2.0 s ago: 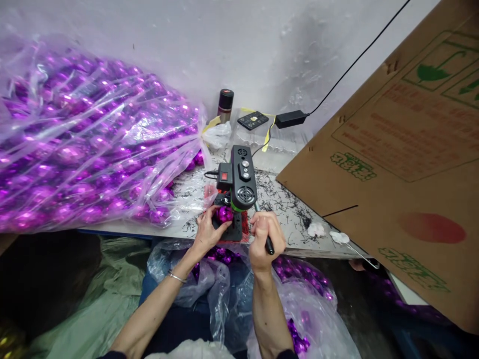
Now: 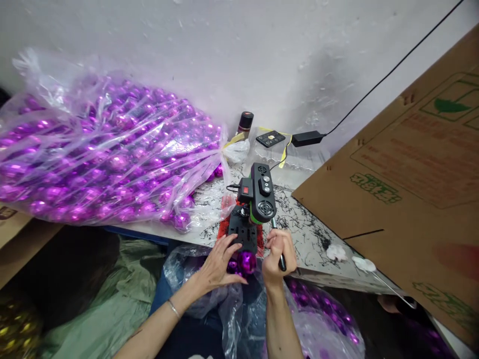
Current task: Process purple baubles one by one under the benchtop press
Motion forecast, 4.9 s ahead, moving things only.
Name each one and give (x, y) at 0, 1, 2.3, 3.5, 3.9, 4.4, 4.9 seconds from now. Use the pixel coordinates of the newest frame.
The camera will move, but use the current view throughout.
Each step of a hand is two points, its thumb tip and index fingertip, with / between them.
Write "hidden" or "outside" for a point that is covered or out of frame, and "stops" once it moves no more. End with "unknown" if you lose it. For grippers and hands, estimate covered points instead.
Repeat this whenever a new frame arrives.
shiny purple bauble: hidden (217, 215) (242, 228) (245, 230) (245, 229) (242, 266) hidden
left hand: (243, 266)/(239, 240) (214, 208)/(218, 208) (244, 234)/(242, 219) (246, 236)/(245, 221) (247, 235)/(245, 220) (231, 253)/(236, 231) (209, 204)/(200, 191)
right hand: (278, 237)/(265, 249) (278, 237)/(265, 249) (277, 237)/(266, 249) (271, 247)/(257, 251) (274, 244)/(261, 253) (278, 238)/(265, 251) (277, 239)/(264, 252)

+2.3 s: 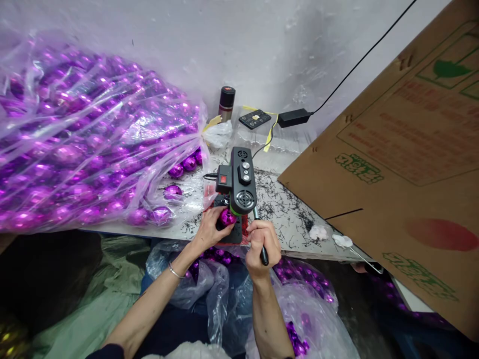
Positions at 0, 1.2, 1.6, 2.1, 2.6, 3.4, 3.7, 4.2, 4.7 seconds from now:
shiny purple bauble: (228, 217) (230, 220) (230, 218) (226, 257) hidden hidden hidden hidden hidden
shiny purple bauble: (173, 192) (173, 192) (173, 192) (173, 192) (182, 188) (222, 219) (230, 220) stops
left hand: (230, 223)/(227, 209) (231, 225)/(230, 210) (233, 224)/(230, 209) (215, 245)/(219, 223) (189, 195)/(180, 183) (226, 226)/(219, 210) (231, 225)/(227, 209) stops
right hand: (258, 229)/(246, 242) (253, 238)/(240, 243) (256, 235)/(243, 244) (259, 229)/(247, 243) (258, 231)/(245, 244) (259, 228)/(246, 241) (259, 229)/(246, 241) (254, 237)/(241, 244) (253, 239)/(241, 244)

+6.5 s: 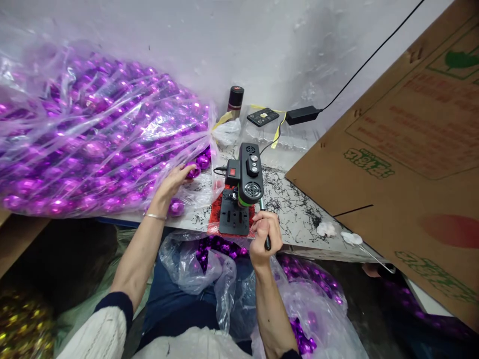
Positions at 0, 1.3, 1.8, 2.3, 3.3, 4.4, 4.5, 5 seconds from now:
shiny purple bauble: (193, 172) (237, 210) (238, 211) (238, 212) (232, 257) hidden hidden hidden
shiny purple bauble: (203, 163) (203, 163) (203, 163) (203, 163) (201, 162) (230, 208) stops
black press lever handle: (267, 240) (272, 240) (263, 242) (263, 242) (267, 242) (275, 235) stops
left hand: (197, 165)/(194, 164) (242, 219)/(234, 204) (242, 220)/(234, 205) (241, 219)/(234, 204) (204, 174)/(207, 161) (233, 218)/(227, 204) (234, 218)/(228, 204) (235, 216)/(232, 205)
right hand: (264, 221)/(251, 234) (265, 218)/(253, 229) (261, 229)/(248, 234) (260, 228)/(249, 234) (262, 222)/(252, 234) (267, 211)/(257, 226) stops

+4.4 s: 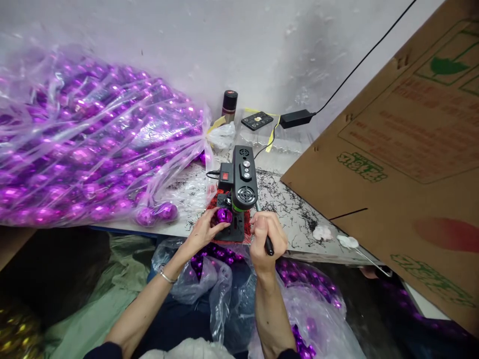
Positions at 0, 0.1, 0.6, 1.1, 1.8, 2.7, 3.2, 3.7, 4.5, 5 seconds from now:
shiny purple bauble: (224, 214) (225, 215) (227, 215) (232, 217) (232, 218) (230, 219) (239, 245) hidden hidden hidden
shiny purple bauble: (201, 157) (201, 157) (201, 157) (201, 157) (201, 157) (201, 157) (201, 158) (197, 165) (220, 213) (213, 234)
black press lever handle: (268, 243) (268, 245) (266, 245) (266, 248) (257, 250) (264, 250) (261, 251) (260, 251) (260, 249) (268, 233)
left hand: (228, 223)/(222, 209) (229, 224)/(223, 209) (230, 221)/(227, 210) (233, 226)/(231, 209) (234, 227)/(232, 210) (237, 229)/(234, 210) (201, 170)/(202, 161) (203, 161)/(200, 160) (216, 209)/(218, 205) (206, 224)/(216, 227)
right hand: (259, 219)/(250, 234) (259, 219)/(250, 234) (259, 221)/(248, 234) (258, 223)/(247, 235) (254, 235)/(243, 241) (260, 227)/(248, 241) (257, 231)/(245, 242) (255, 231)/(244, 241) (256, 230)/(245, 240) (254, 231)/(272, 219)

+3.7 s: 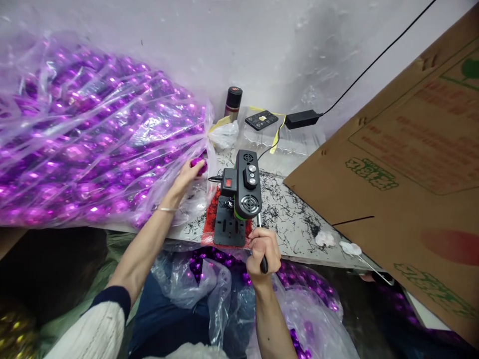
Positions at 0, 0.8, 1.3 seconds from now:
shiny purple bauble: (198, 166) (221, 218) (214, 240)
black press lever handle: (263, 261) (265, 260) (272, 242)
left hand: (205, 161)/(201, 159) (217, 212)/(219, 207) (206, 227)/(216, 230)
right hand: (258, 240)/(247, 250) (260, 239)/(248, 249) (258, 239)/(278, 227)

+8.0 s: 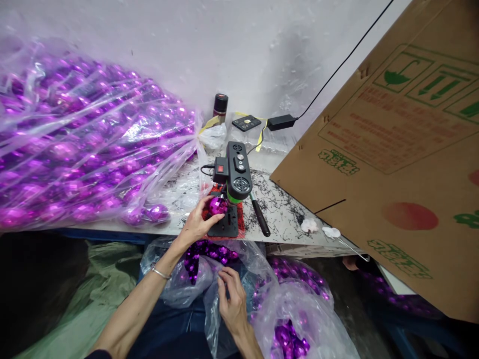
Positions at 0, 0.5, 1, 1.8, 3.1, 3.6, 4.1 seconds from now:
shiny purple bauble: (218, 206) (190, 216) (187, 278) (195, 281) (208, 239) (215, 204) (214, 203)
left hand: (222, 214)/(215, 197) (197, 221)/(188, 209) (184, 278)/(192, 268) (188, 284)/(201, 270) (214, 245)/(209, 227) (219, 212)/(212, 194) (219, 211)/(211, 194)

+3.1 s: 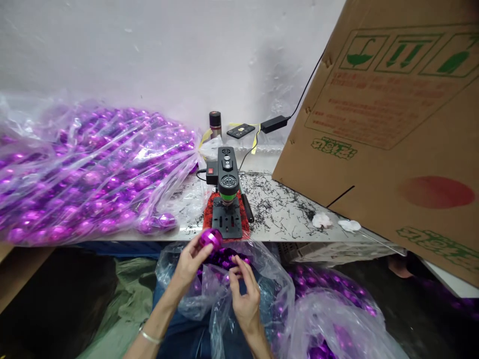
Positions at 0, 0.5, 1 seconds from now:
shiny purple bauble: (210, 240) (216, 207) (216, 207)
left hand: (213, 243)/(212, 230) (219, 213)/(213, 199) (219, 213)/(213, 199)

